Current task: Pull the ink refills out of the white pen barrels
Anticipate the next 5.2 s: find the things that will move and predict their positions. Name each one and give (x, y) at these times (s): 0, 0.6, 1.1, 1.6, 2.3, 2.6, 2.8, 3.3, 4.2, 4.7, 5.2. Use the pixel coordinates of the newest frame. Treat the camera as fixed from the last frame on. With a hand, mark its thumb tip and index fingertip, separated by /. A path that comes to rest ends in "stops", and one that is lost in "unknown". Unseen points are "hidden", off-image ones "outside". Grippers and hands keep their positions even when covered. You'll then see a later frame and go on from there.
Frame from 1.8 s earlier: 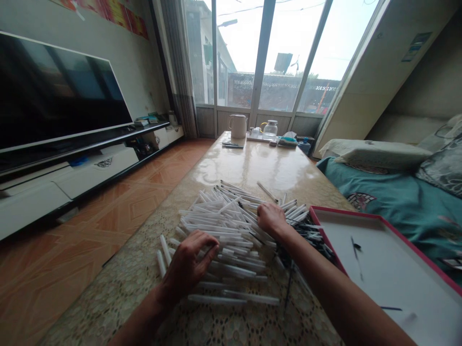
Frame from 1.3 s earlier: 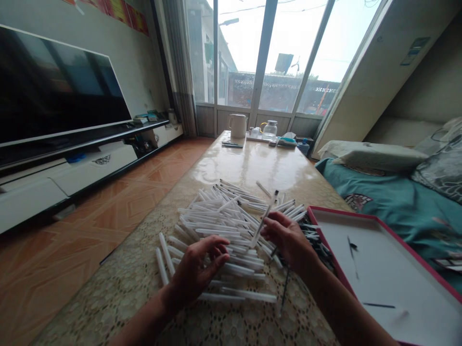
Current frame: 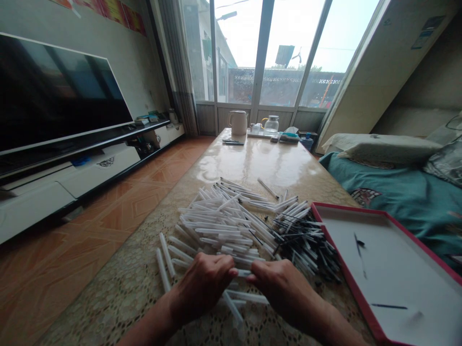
white pen barrel: (243, 273) (267, 247) (239, 260) (236, 254) (233, 252) (234, 252) (234, 251) (234, 252) (233, 251) (195, 235) (195, 250)
ink refill with black tip: hidden hidden hidden hidden hidden hidden hidden hidden (262, 255) (313, 225) (305, 223)
left hand: (236, 271)/(228, 284) (205, 248)/(206, 242) (237, 267)/(235, 255) (228, 249)/(224, 248) (227, 249)/(221, 249) (228, 249)/(223, 249) (228, 249)/(223, 250) (228, 250)/(223, 250) (227, 247)/(222, 247) (196, 228)/(192, 226) (188, 248)/(190, 243)
right hand: (247, 277)/(257, 286) (276, 247)/(276, 258) (248, 270)/(249, 281) (264, 254)/(266, 277) (262, 254)/(261, 267) (263, 253)/(262, 267) (260, 256)/(260, 259) (262, 252)/(260, 265) (261, 254)/(263, 258) (314, 222)/(317, 219) (309, 225)/(311, 219)

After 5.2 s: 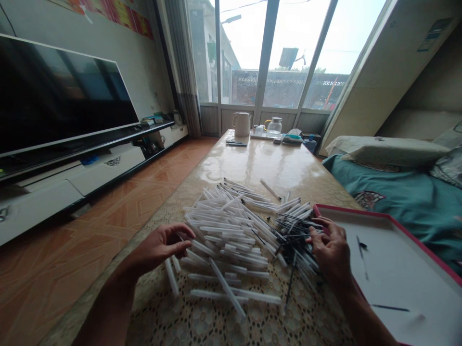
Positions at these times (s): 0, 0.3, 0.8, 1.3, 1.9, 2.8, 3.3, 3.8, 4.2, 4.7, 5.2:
ink refill with black tip: (307, 224) (298, 236) hidden hidden hidden hidden hidden hidden hidden hidden hidden
white pen barrel: hidden hidden hidden (254, 202) (257, 249) (246, 283) (260, 257) (263, 245) (254, 252) (245, 257) (243, 255)
left hand: (193, 245)/(195, 240) (200, 240)/(202, 227) (212, 235)/(212, 233) (221, 246)/(224, 248) (234, 261)/(236, 257) (242, 283)/(230, 284) (215, 237)/(204, 261) (214, 237)/(218, 230) (218, 240)/(221, 227) (236, 255)/(233, 254) (232, 251)/(229, 252)
right hand: (311, 226)/(313, 220) (302, 228)/(302, 223) (259, 218)/(256, 218) (261, 207)/(261, 210) (266, 245)/(264, 241) (251, 282)/(261, 310) (271, 264)/(274, 274) (272, 256)/(267, 262) (263, 264)/(259, 270) (268, 260)/(265, 278) (268, 260)/(270, 276)

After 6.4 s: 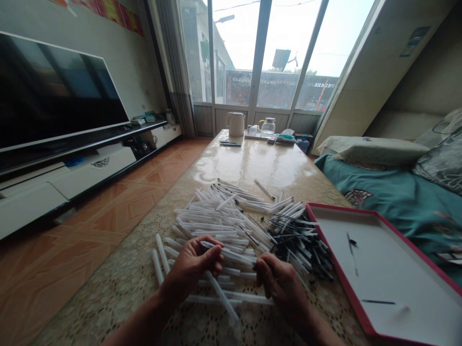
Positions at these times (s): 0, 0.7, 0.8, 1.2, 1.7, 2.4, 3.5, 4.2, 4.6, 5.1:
white pen barrel: (229, 253) (230, 254) (230, 253) (230, 253) (230, 253) (230, 251) (187, 249) hidden hidden hidden
ink refill with black tip: hidden hidden hidden hidden hidden (260, 257) (286, 234) hidden hidden hidden
white pen with black tip: hidden hidden hidden hidden hidden hidden hidden hidden (245, 202) (282, 253)
left hand: (222, 247)/(219, 248) (223, 248)/(221, 249) (223, 248)/(221, 249) (225, 250)/(222, 249) (226, 249)/(223, 249) (225, 248)/(222, 249) (186, 231)/(179, 222) (245, 241)/(243, 236) (233, 242)/(235, 236) (233, 242)/(235, 237)
right hand: (258, 263)/(258, 279) (258, 261)/(257, 277) (256, 263)/(256, 270) (257, 261)/(256, 266) (257, 261)/(256, 258) (259, 260)/(259, 264) (291, 237)/(292, 230) (255, 210)/(251, 207) (244, 201)/(245, 201) (287, 227)/(288, 223)

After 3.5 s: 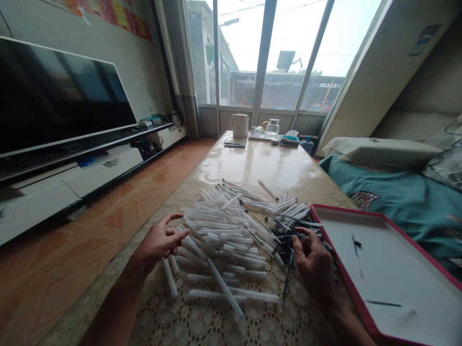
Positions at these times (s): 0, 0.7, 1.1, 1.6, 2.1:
white pen with black tip: hidden hidden (249, 202) (285, 251) (255, 239)
left hand: (192, 228)/(186, 220) (249, 239)/(247, 234) (238, 240)/(240, 234) (238, 240)/(239, 235) (244, 247)/(244, 228)
right hand: (294, 237)/(296, 230) (259, 210)/(255, 207) (248, 201)/(249, 202) (291, 226)/(291, 223) (263, 253)/(255, 256)

